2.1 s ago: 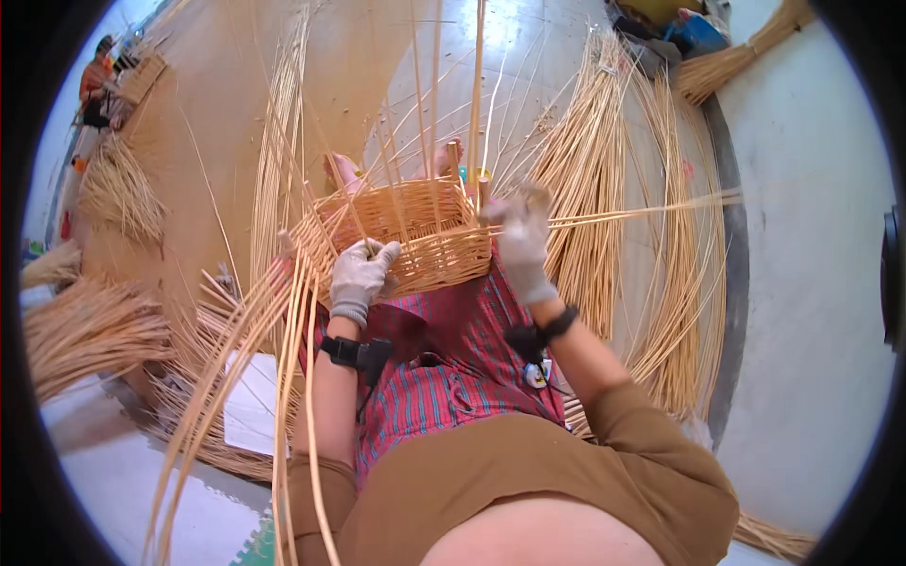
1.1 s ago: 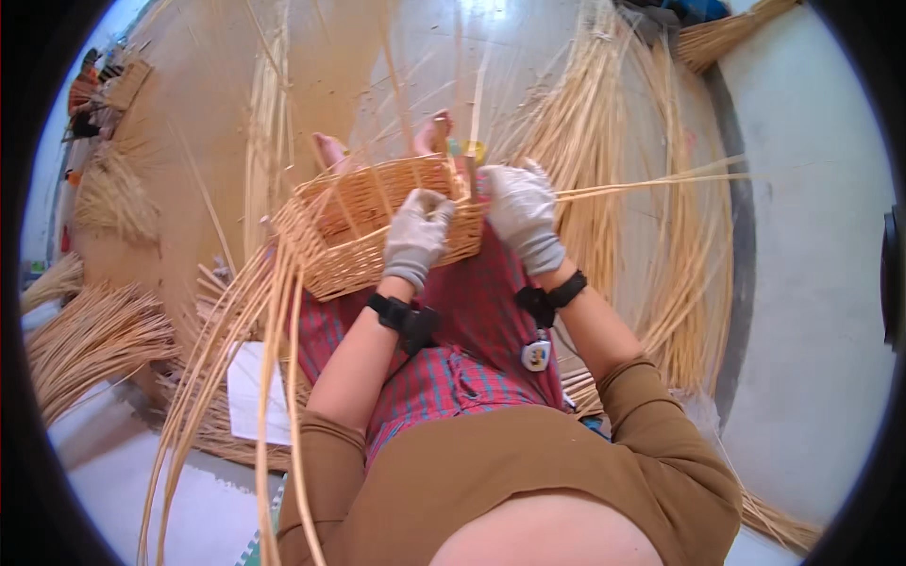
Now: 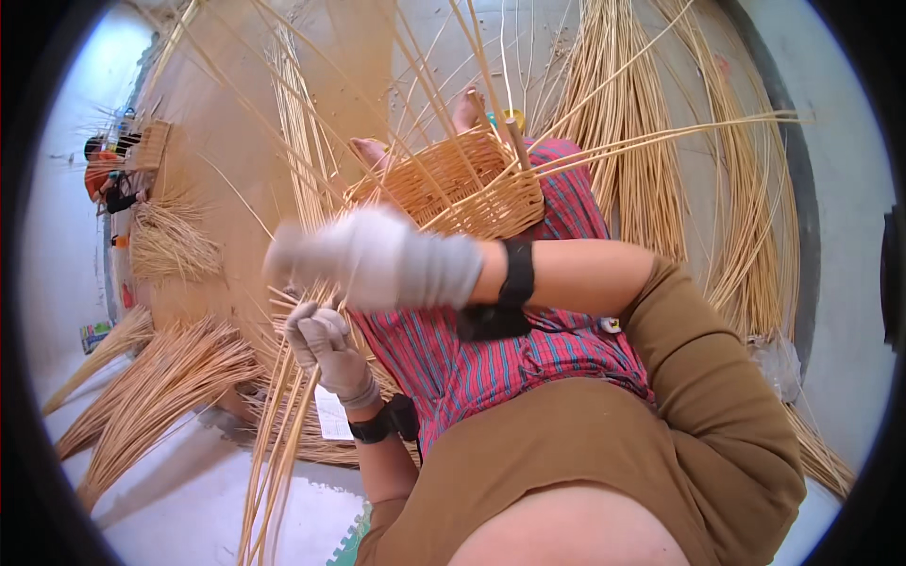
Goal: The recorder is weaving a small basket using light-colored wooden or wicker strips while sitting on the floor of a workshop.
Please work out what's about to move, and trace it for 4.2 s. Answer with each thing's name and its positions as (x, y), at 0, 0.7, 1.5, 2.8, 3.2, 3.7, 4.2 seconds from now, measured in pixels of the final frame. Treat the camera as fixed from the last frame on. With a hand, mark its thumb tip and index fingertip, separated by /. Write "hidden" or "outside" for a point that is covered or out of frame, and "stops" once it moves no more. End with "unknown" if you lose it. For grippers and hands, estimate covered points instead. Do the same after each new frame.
partly woven wicker basket: (450, 190) (424, 211) (427, 213) (442, 212) (441, 212) (441, 212) (421, 212)
left hand: (302, 325)/(308, 299) (392, 288)/(383, 276) (417, 229)/(407, 232) (466, 166)/(437, 161) (339, 308)/(337, 299) (326, 305)/(297, 279) (373, 276)/(353, 266)
right hand: (323, 291)/(293, 275) (480, 164)/(480, 160) (515, 167)/(502, 160) (586, 138)/(571, 136) (448, 299)/(445, 294) (443, 395)/(444, 381) (482, 186)/(473, 174)

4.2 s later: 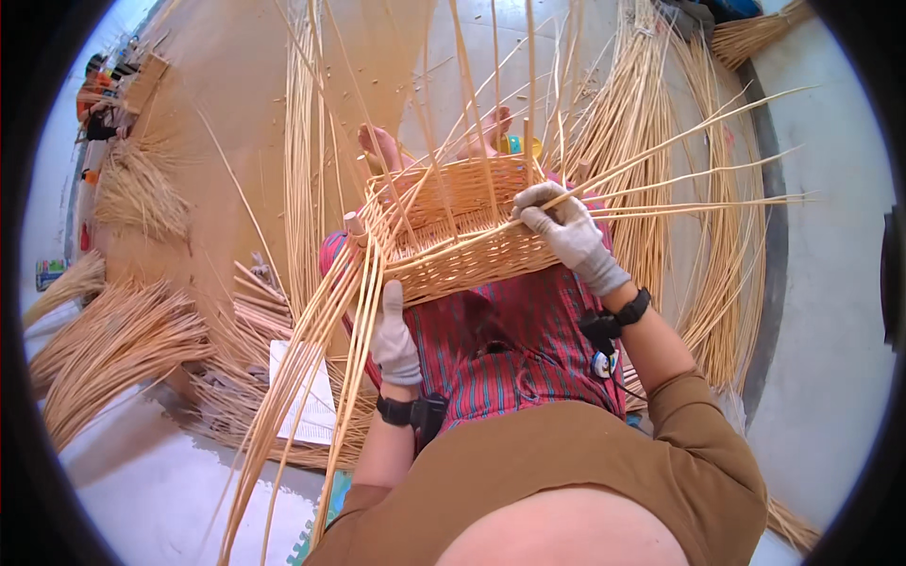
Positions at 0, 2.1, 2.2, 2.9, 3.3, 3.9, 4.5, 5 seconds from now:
partly woven wicker basket: (456, 229) (459, 228) (459, 229) (463, 228) (476, 227) (459, 229) (461, 233) (478, 226)
left hand: (390, 286)/(362, 269) (443, 265)/(433, 248) (450, 251)/(442, 238) (463, 219)/(444, 231) (457, 206)/(449, 199) (521, 201)/(513, 195) (548, 236)/(541, 174) (469, 184)/(474, 186)
right hand: (523, 218)/(518, 204) (539, 171)/(530, 156) (535, 175)/(527, 160) (578, 219)/(569, 188) (628, 192)/(623, 183) (637, 141)/(649, 114) (572, 256)/(566, 226) (531, 209)/(547, 181)

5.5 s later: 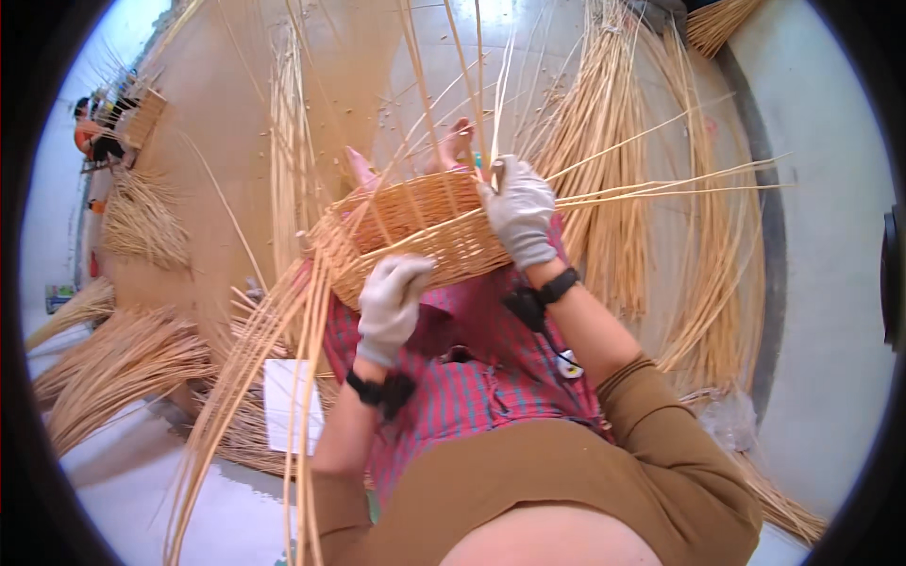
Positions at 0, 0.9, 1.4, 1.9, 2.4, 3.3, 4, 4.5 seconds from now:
partly woven wicker basket: (413, 236) (423, 233) (419, 241) (400, 245) (395, 244) (400, 246) (404, 246) (378, 250)
left hand: (424, 271)/(421, 251) (357, 302)/(320, 271) (366, 303)/(333, 284) (373, 270)/(355, 250) (381, 241)/(367, 246) (433, 209)/(430, 221) (397, 254)/(384, 242) (338, 302)/(330, 293)
right hand: (481, 180)/(499, 165) (298, 212)/(303, 200) (349, 221)/(337, 219) (439, 227)/(438, 221) (414, 191)/(419, 153) (483, 231)/(485, 202) (468, 253)/(469, 200) (464, 260)/(462, 217)

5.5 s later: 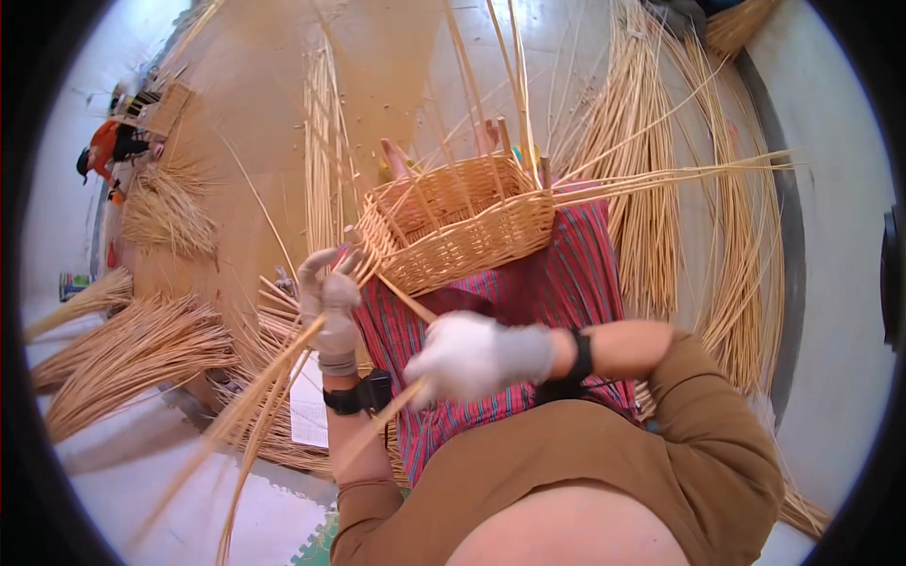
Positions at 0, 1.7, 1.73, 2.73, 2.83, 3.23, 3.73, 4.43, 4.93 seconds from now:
left hand: (341, 277)/(338, 257) (443, 208)/(443, 222) (443, 206)/(443, 221) (499, 228)/(510, 183) (497, 222)/(515, 181) (393, 265)/(387, 275) (388, 295)/(383, 283) (417, 222)/(413, 217) (426, 215)/(413, 223)
right hand: (431, 384)/(434, 371) (461, 169)/(452, 134) (443, 165)/(424, 122) (548, 114)/(561, 73) (560, 135)/(562, 96) (495, 218)/(486, 206) (415, 384)/(392, 387) (476, 180)/(478, 171) (517, 203)/(517, 176)

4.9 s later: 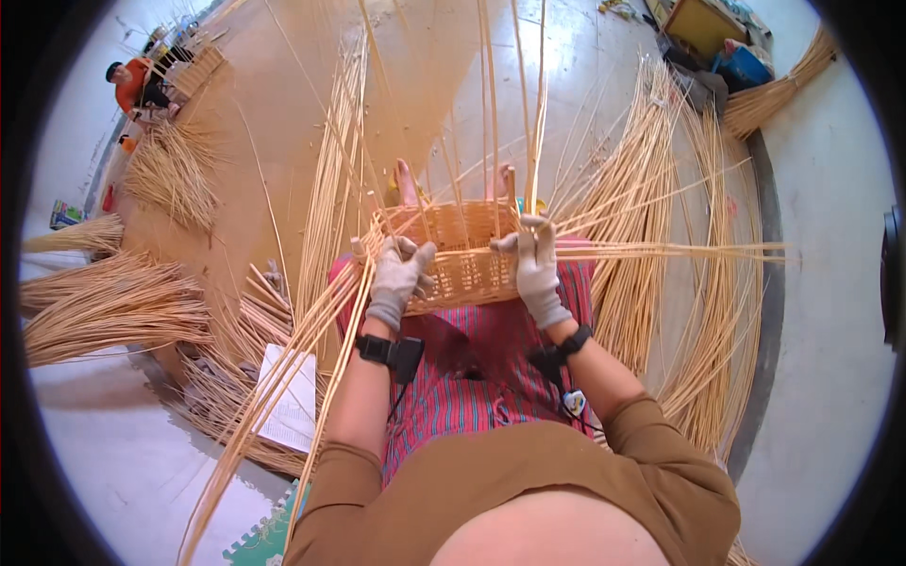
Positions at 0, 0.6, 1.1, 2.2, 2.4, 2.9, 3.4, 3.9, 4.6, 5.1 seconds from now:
left hand: (427, 245)/(413, 250) (479, 234)/(473, 239) (451, 265)/(442, 252) (395, 271)/(358, 239) (400, 259)/(368, 227) (402, 257)/(367, 230) (387, 294)/(370, 277) (388, 293)/(369, 276) (442, 246)/(430, 226) (448, 244)/(442, 255)
right hand: (514, 251)/(519, 227) (505, 183)/(508, 152) (512, 266)/(509, 223) (477, 241)/(473, 238) (454, 215)/(454, 213) (507, 257)/(496, 250) (611, 312)/(597, 292) (651, 327)/(640, 308) (714, 345)/(711, 332) (471, 203)/(471, 172)

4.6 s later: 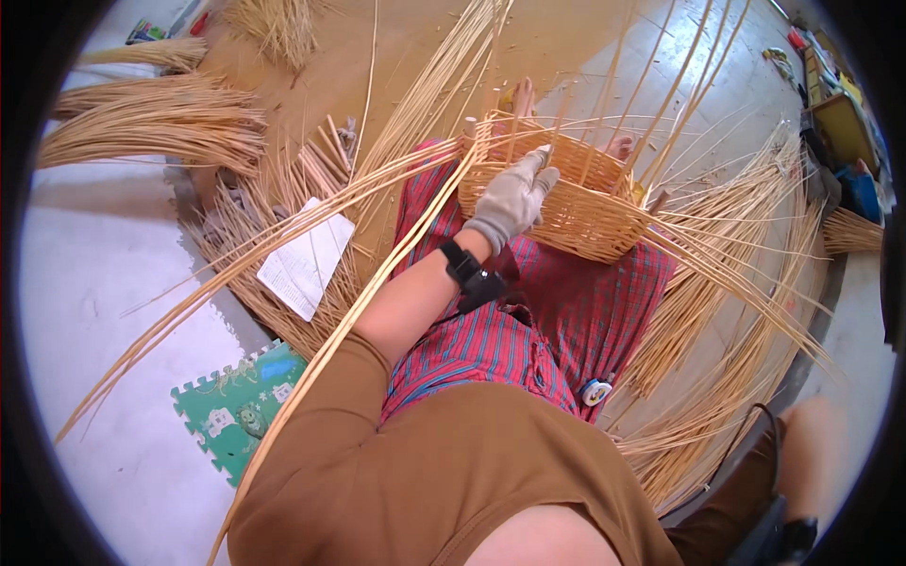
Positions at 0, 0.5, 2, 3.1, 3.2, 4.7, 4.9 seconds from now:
partly woven wicker basket: (552, 190) (551, 185) (551, 189) (570, 193) stops
left hand: (551, 172)/(545, 149) (555, 175)/(543, 183) (610, 201)/(598, 192) (468, 186)/(464, 190) (463, 182)/(460, 192) (486, 198)/(478, 176) (529, 171)/(520, 164)
right hand: (745, 416)/(748, 402) (605, 146)/(620, 117) (715, 218)/(735, 197) (648, 203)/(665, 201) (640, 202)/(657, 197) (599, 182)/(584, 181) (587, 184)/(587, 173)

